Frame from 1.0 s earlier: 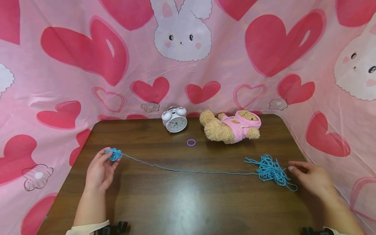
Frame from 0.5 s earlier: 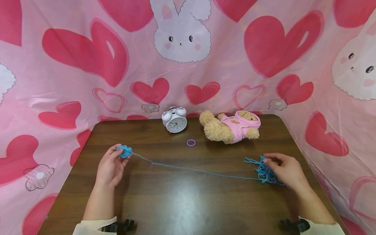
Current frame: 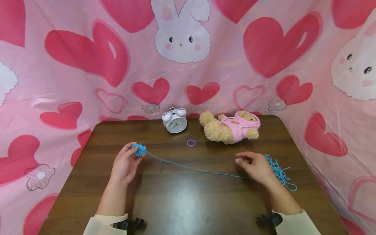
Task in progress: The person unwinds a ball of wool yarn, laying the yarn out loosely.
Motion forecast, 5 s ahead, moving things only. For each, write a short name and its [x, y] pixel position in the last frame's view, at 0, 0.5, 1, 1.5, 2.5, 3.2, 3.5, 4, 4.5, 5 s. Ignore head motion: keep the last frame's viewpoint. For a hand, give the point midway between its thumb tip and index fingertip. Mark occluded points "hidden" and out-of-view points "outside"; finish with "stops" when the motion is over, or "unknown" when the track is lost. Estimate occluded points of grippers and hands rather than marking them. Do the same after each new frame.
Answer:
blue wool yarn: [139, 150] [154, 148] [166, 147] [175, 149] [168, 150] [157, 150] [152, 150] [147, 150] [143, 151] [136, 150]
left hand: [135, 145] [150, 143] [163, 143] [172, 144] [167, 147] [156, 146] [151, 147] [143, 147] [139, 148] [131, 148]
right hand: [237, 159] [214, 160] [195, 160] [183, 159] [198, 150] [218, 150] [225, 151] [241, 154] [250, 156] [261, 159]

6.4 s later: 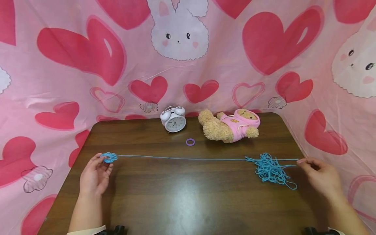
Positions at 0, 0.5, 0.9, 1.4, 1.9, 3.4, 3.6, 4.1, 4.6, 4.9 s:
blue wool yarn: [109, 157] [94, 165] [93, 166] [102, 163] [106, 162] [147, 154] [152, 153] [164, 152] [174, 153] [179, 155]
left hand: [99, 156] [84, 160] [84, 161] [94, 158] [99, 157] [144, 148] [149, 146] [162, 145] [173, 147] [178, 149]
right hand: [302, 165] [311, 166] [309, 166] [297, 166] [293, 164] [229, 156] [222, 156] [204, 156] [192, 156] [187, 154]

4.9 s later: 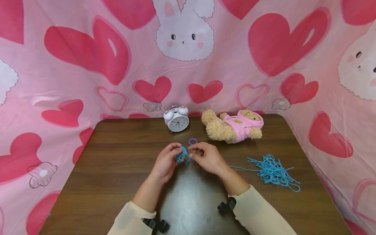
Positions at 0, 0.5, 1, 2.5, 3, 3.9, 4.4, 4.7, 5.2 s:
blue wool yarn: [182, 154] [183, 155] [177, 155] [159, 152] [150, 154] [139, 153] [132, 151] [129, 154] [123, 156]
left hand: [181, 149] [182, 149] [177, 150] [154, 149] [147, 149] [134, 149] [125, 150] [120, 152] [112, 153]
right hand: [189, 154] [188, 153] [197, 153] [231, 152] [246, 154] [275, 158] [292, 162] [300, 164] [307, 168]

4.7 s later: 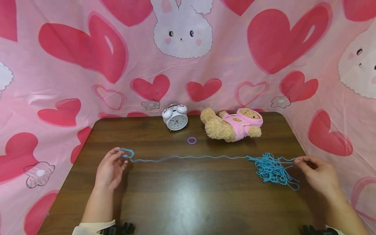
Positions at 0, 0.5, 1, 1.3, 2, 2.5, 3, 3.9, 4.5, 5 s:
blue wool yarn: [127, 153] [121, 155] [123, 155] [125, 155] [128, 154] [134, 152] [146, 151] [170, 151] [182, 152] [182, 152]
left hand: [118, 151] [110, 152] [112, 152] [114, 151] [118, 150] [126, 148] [139, 145] [167, 144] [178, 146] [178, 146]
right hand: [300, 162] [306, 166] [301, 169] [302, 167] [277, 160] [255, 155] [235, 154] [202, 154] [188, 156] [186, 157]

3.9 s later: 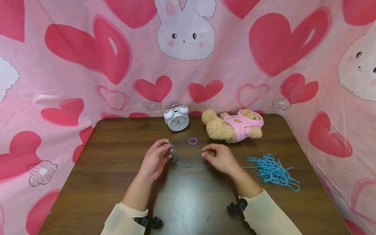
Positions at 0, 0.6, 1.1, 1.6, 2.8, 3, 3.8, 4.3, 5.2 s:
blue wool yarn: [172, 151] [184, 153] [184, 152] [182, 151] [177, 153] [177, 153] [177, 157] [185, 156] [208, 160]
left hand: [168, 144] [180, 146] [180, 147] [174, 147] [166, 150] [165, 151] [165, 154] [166, 154] [188, 158]
right hand: [203, 154] [189, 157] [187, 157] [196, 156] [221, 156] [226, 155] [241, 152] [256, 152] [288, 158]

